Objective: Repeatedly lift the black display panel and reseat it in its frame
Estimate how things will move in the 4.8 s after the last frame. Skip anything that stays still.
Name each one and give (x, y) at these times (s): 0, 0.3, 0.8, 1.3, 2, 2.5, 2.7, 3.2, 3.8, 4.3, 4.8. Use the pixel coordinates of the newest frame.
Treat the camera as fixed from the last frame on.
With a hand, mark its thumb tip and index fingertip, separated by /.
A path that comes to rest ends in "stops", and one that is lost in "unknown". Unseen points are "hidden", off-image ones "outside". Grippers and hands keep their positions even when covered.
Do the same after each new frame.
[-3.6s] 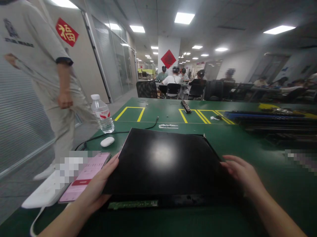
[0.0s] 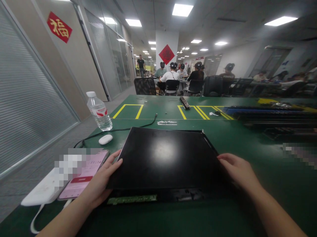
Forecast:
left hand: (123, 157)/(124, 150) (124, 156)/(124, 149) (125, 161)/(125, 150) (125, 163)/(127, 157) (126, 165)/(128, 157) (125, 174)/(128, 159) (122, 187)/(130, 165) (121, 190)/(132, 169) (119, 190)/(133, 175) (118, 171)/(123, 163) (116, 171)/(125, 163)
right hand: (220, 159)/(217, 160) (220, 157)/(218, 156) (224, 153)/(219, 154) (220, 156)/(217, 156) (219, 156)/(217, 157) (219, 157)/(217, 159) (220, 158)/(217, 159) (219, 158)/(217, 159) (220, 158)/(217, 159) (222, 158)/(219, 158) (220, 161)/(216, 159)

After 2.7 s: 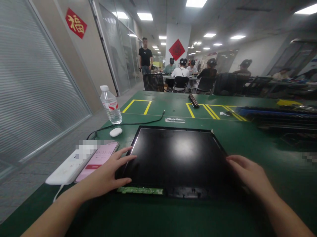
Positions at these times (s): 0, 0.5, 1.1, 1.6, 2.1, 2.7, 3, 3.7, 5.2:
left hand: (130, 178)/(137, 158) (129, 180)/(139, 162) (127, 180)/(140, 167) (127, 162)/(131, 156) (125, 162)/(133, 156) (126, 160)/(133, 157) (127, 161)/(133, 153) (128, 155)/(130, 143) (136, 165)/(134, 149)

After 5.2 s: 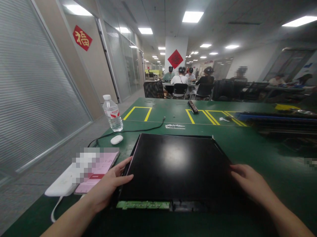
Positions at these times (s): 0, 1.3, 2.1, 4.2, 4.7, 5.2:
black display panel: (177, 165) (176, 164) (176, 164) hidden hidden (261, 157)
left hand: (137, 174)/(135, 157) (133, 166)/(132, 151) (132, 167)/(132, 150) (137, 185)/(146, 171) stops

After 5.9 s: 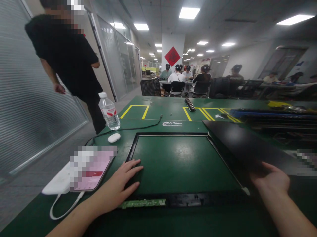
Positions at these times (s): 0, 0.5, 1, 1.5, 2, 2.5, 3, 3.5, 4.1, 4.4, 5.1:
black display panel: (250, 150) (246, 148) (208, 147) (182, 161) (162, 155) (168, 156) (170, 158) stops
left hand: (136, 182)/(144, 168) (136, 175)/(143, 163) (120, 156)/(135, 150) (117, 162)/(122, 159) (117, 158)/(122, 148) (132, 161)/(126, 149) (135, 161)/(131, 149) (135, 162)/(133, 150) (136, 166)/(133, 152) (136, 167)/(133, 152) (137, 169)/(132, 152)
right hand: (259, 165)/(264, 159) (259, 161)/(265, 155) (261, 165)/(268, 163) (240, 162)/(247, 161) (223, 161)/(217, 154) (227, 158)/(225, 150) (229, 157)/(227, 152) (229, 157)/(226, 155) (228, 157)/(225, 156) stops

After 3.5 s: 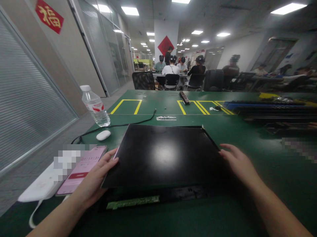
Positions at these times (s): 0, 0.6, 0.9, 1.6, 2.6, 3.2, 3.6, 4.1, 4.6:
left hand: (125, 161)/(123, 147) (126, 165)/(123, 149) (127, 166)/(124, 150) (127, 168)/(123, 149) (126, 169)/(123, 151) (121, 158)/(123, 151) (122, 163)/(125, 155) (123, 165)/(126, 158) (124, 165)/(127, 157)

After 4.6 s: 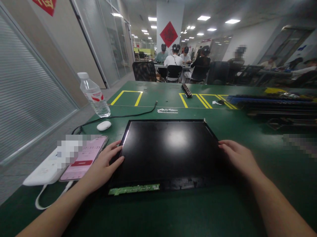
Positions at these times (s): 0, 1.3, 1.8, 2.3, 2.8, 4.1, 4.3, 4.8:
left hand: (125, 155)/(128, 148) (125, 180)/(137, 164) (123, 179)/(135, 173) (127, 175)/(134, 160) (118, 160)/(123, 151) (118, 161)/(122, 161) (119, 159)/(124, 148) (117, 157)/(127, 147)

